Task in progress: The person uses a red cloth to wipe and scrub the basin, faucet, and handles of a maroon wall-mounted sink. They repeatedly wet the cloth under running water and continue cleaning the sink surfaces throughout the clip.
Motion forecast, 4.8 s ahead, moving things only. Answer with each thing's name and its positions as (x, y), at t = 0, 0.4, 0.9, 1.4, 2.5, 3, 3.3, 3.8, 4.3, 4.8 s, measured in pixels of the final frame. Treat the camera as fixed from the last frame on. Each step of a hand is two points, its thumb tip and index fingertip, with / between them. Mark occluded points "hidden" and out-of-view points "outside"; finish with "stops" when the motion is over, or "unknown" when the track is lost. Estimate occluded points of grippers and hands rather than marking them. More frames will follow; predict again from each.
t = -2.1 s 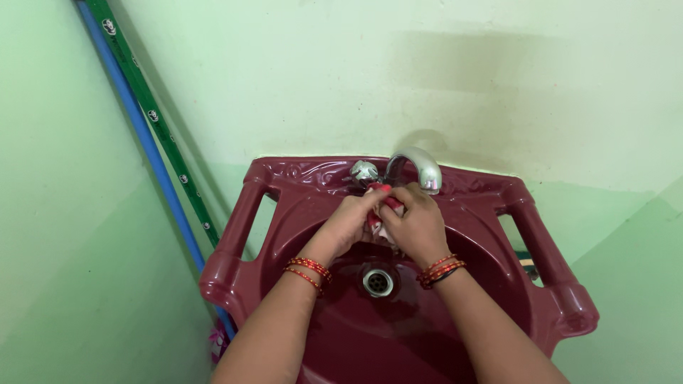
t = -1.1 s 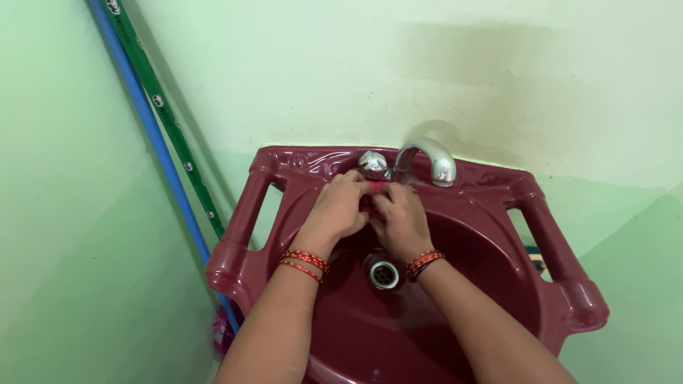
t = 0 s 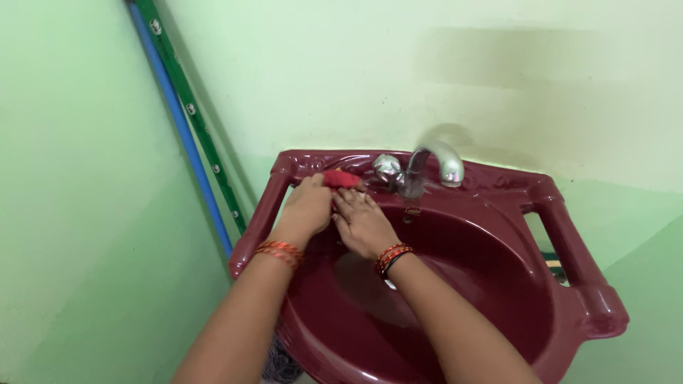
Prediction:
red cloth: (340, 180) (353, 176) (367, 175) (365, 180) hidden (433, 190) hidden hidden hidden hidden
left hand: (326, 210)/(325, 200) (346, 189)/(340, 189) (366, 199)/(368, 178) (366, 202)/(359, 181) (429, 203)/(430, 193) (427, 211)/(427, 208) (402, 203)/(397, 202) (406, 211)/(405, 210) (410, 220)/(413, 220) (370, 255)/(356, 250)
right hand: (337, 217)/(337, 191) (351, 205)/(356, 184) (373, 212)/(372, 190) (374, 215)/(365, 187) (439, 203)/(453, 185) (440, 210)/(432, 198) (396, 213)/(403, 197) (418, 215)/(412, 203) (425, 218)/(429, 218) (374, 254)/(374, 255)

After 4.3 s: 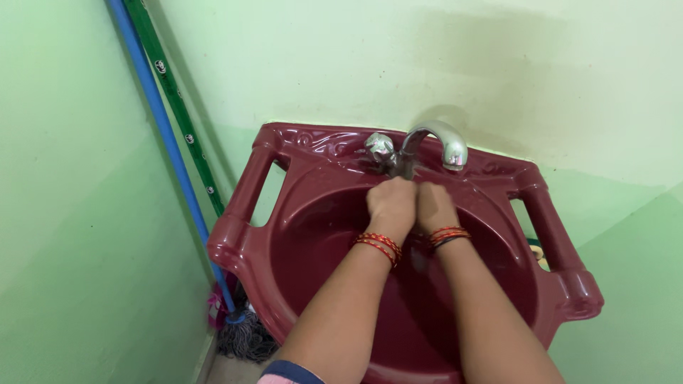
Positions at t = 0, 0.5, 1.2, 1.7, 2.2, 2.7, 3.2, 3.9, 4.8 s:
red cloth: hidden hidden hidden (391, 281) (358, 245) (321, 204) (295, 211) (332, 156) (305, 186)
left hand: (402, 198)/(403, 197) (358, 233)/(343, 227) (389, 253)/(385, 238) (374, 248)/(364, 248) (361, 215)/(349, 212) (357, 191)/(354, 187) (283, 244)/(286, 230) (316, 178)/(318, 176) (287, 211)/(288, 209)
right hand: (415, 196)/(417, 196) (359, 232)/(359, 232) (404, 230)/(405, 226) (378, 277)/(377, 263) (357, 220)/(362, 221) (343, 215)/(346, 203) (289, 243)/(287, 219) (332, 173)/(332, 157) (305, 212)/(302, 190)

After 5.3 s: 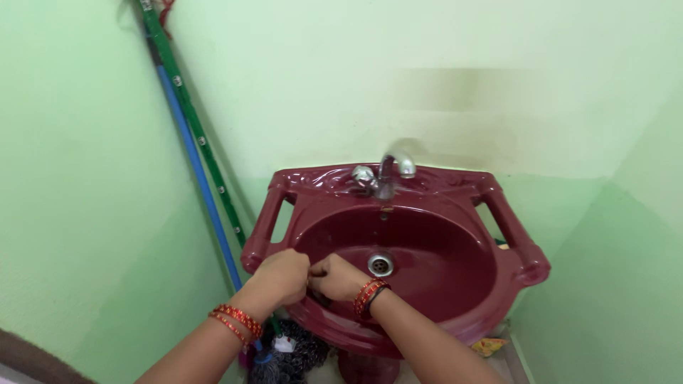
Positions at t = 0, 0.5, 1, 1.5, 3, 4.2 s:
red cloth: (314, 290) (397, 257) (466, 228) (449, 198) hidden (423, 210)
left hand: (299, 281)/(297, 279) (426, 320)/(421, 315) (466, 258)/(463, 245) (445, 213)/(445, 213) (397, 240)/(397, 236) (417, 228)/(422, 222)
right hand: (307, 281)/(306, 286) (444, 312)/(450, 309) (476, 244)/(468, 239) (452, 214)/(449, 209) (408, 235)/(405, 230) (428, 215)/(428, 209)

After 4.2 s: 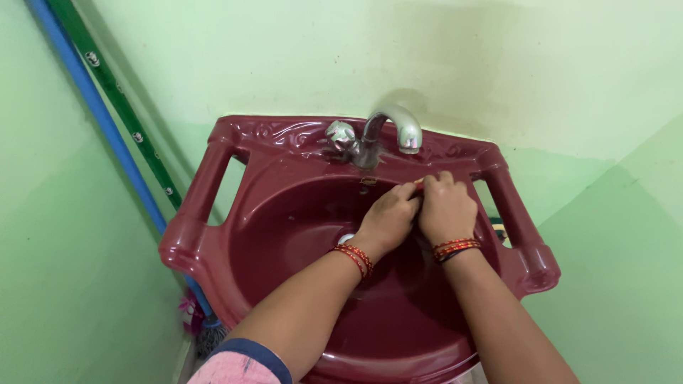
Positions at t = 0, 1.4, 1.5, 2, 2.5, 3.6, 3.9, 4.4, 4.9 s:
red cloth: (419, 187) hidden hidden (373, 257) (353, 286) (368, 161) (330, 152) (323, 152) (301, 150)
left hand: (410, 210)/(417, 203) (343, 237)/(335, 233) (339, 233)/(332, 229) (358, 251)/(360, 235) (349, 243)/(345, 241) (354, 179)/(351, 170) (327, 158)/(318, 150) (315, 154)/(312, 151) (285, 148)/(285, 150)
right hand: (426, 195)/(427, 186) (337, 268)/(335, 257) (339, 263)/(337, 256) (371, 259)/(375, 251) (340, 282)/(336, 267) (353, 185)/(357, 162) (321, 202)/(336, 152) (313, 193)/(332, 154) (298, 181)/(300, 160)

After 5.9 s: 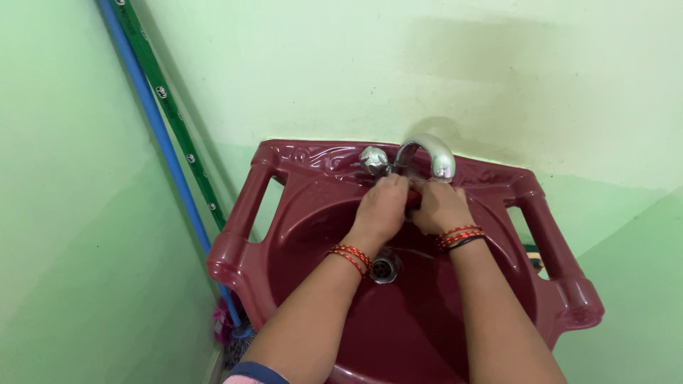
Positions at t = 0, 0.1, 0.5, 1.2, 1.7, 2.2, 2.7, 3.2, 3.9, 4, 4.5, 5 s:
red cloth: (413, 199) (407, 194) (462, 168) (421, 176) (420, 165) (413, 178) (357, 176) (378, 183) (365, 173) (367, 174) (329, 162) (260, 162)
left hand: (397, 201)/(404, 190) (390, 195)/(395, 181) (397, 187)/(373, 153) (395, 199)/(387, 154) (395, 201)/(390, 150) (386, 202)/(379, 140) (354, 173)/(345, 161) (353, 182)/(358, 175) (360, 172)/(363, 162) (359, 170)/(364, 163) (313, 165)/(310, 162) (256, 170)/(250, 171)
right hand: (412, 212)/(414, 188) (411, 209)/(416, 196) (442, 172)/(467, 167) (429, 188)/(429, 170) (413, 182)/(438, 154) (420, 190)/(419, 190) (368, 199)/(369, 185) (361, 214)/(373, 186) (359, 212)/(371, 171) (358, 213)/(372, 171) (321, 183)/(315, 171) (255, 169)/(264, 165)

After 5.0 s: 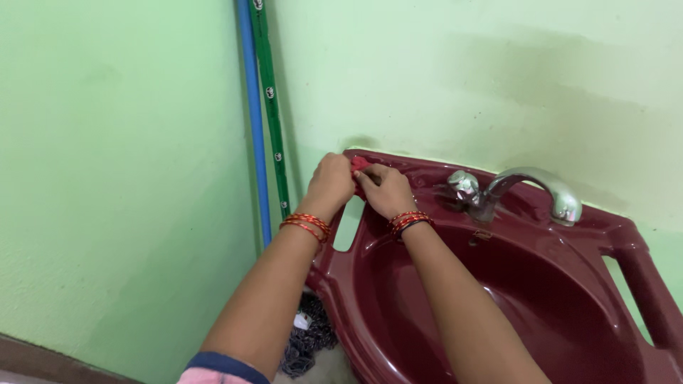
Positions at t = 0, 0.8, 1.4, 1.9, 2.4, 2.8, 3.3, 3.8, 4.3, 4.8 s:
red cloth: (359, 169) (323, 249) (373, 359) outside outside outside (639, 233) (619, 217) (600, 252) (620, 293)
left hand: (351, 175)/(345, 176) (309, 263)/(310, 257) outside/(368, 382) outside outside (668, 340)/(654, 334) (621, 249)/(614, 245) (600, 232)/(592, 229) (585, 272)/(580, 268) (591, 309)/(588, 305)
right hand: (357, 175)/(361, 172) (321, 270)/(331, 261) outside/(388, 382) outside outside (682, 346)/outside (643, 244)/(634, 245) (609, 237)/(613, 218) (593, 273)/(591, 256) (617, 316)/(608, 291)

